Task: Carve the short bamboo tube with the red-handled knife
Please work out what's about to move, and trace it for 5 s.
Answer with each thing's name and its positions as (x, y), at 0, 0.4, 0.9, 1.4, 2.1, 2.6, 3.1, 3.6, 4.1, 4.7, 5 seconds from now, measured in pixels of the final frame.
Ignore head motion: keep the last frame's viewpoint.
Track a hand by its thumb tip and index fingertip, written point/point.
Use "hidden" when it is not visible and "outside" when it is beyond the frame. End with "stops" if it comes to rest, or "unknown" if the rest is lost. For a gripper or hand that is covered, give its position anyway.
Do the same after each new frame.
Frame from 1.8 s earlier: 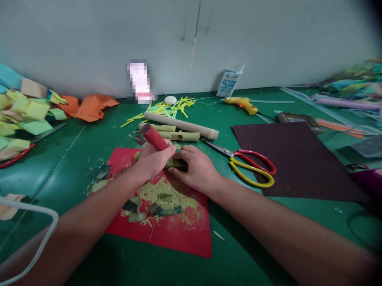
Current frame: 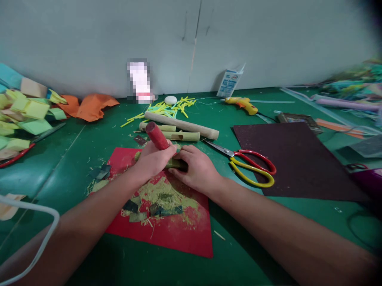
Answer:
red-handled carving knife: (159, 139) (154, 145) (159, 146) (151, 148) (160, 146) (156, 143) (160, 146) (151, 140) (137, 133) (149, 143) (147, 141)
short green bamboo tube: (175, 164) (176, 164) (176, 165) (174, 165) (176, 165) (174, 164) (176, 165) (174, 163) (164, 162) stops
left hand: (176, 146)/(168, 154) (174, 157)/(166, 162) (175, 149)/(170, 157) (171, 151)/(163, 159) (176, 149)/(172, 158) (174, 147)/(167, 156) (175, 149)/(171, 157) (170, 149)/(161, 157) (165, 133)/(158, 148) (168, 143)/(167, 150) (167, 139)/(166, 143)
right hand: (172, 169)/(176, 165) (171, 171)/(175, 168) (172, 170)/(177, 166) (172, 169)/(177, 168) (171, 169)/(177, 167) (173, 170)/(177, 166) (172, 170)/(178, 167) (173, 168)/(178, 165) (180, 167)/(176, 159) (180, 169)/(175, 161) (185, 160)/(179, 154)

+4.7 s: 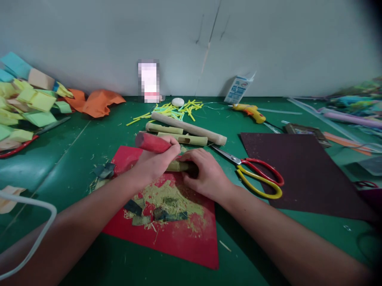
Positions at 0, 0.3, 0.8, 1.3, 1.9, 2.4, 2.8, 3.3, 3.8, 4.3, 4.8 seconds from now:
red-handled carving knife: (157, 145) (155, 143) (156, 143) (167, 158) (226, 136) (208, 144) (205, 140) (198, 141) (196, 142) (193, 142) (195, 138)
short green bamboo tube: (174, 166) (174, 165) (176, 161) (176, 161) (177, 159) (174, 165) (174, 165) (172, 166) (172, 165) stops
left hand: (177, 146)/(176, 154) (176, 143)/(174, 146) (177, 140)/(176, 143) (180, 155)/(178, 139) (172, 160)/(168, 157) (170, 168)/(171, 163) (170, 170)/(174, 162) (171, 170)/(175, 163) stops
right hand: (186, 174)/(181, 164) (192, 165)/(187, 158) (209, 147)/(203, 146) (168, 167)/(170, 144) (203, 129)/(208, 124) (180, 145)/(182, 148) (181, 144)/(186, 151) (175, 147)/(182, 156) (176, 147)/(183, 155) (171, 143)/(184, 156) (177, 146)/(185, 152)

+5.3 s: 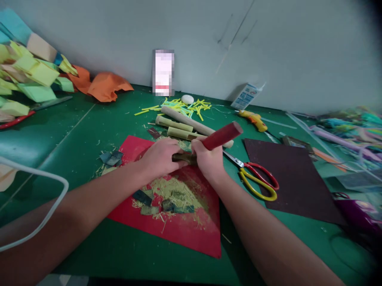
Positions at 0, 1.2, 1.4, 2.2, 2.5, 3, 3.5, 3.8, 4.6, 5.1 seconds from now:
red-handled carving knife: (217, 138) (213, 137) (210, 144) (214, 138) (207, 147) (210, 145) (216, 141) (214, 141) (217, 141) (210, 147)
right hand: (194, 143)/(200, 150) (192, 143)/(198, 151) (189, 146)/(196, 155) (191, 143)/(198, 151) (186, 145)/(192, 154) (189, 144)/(194, 152) (193, 144)/(199, 152) (192, 144)/(198, 152) (193, 145)/(199, 153) (188, 146)/(194, 155)

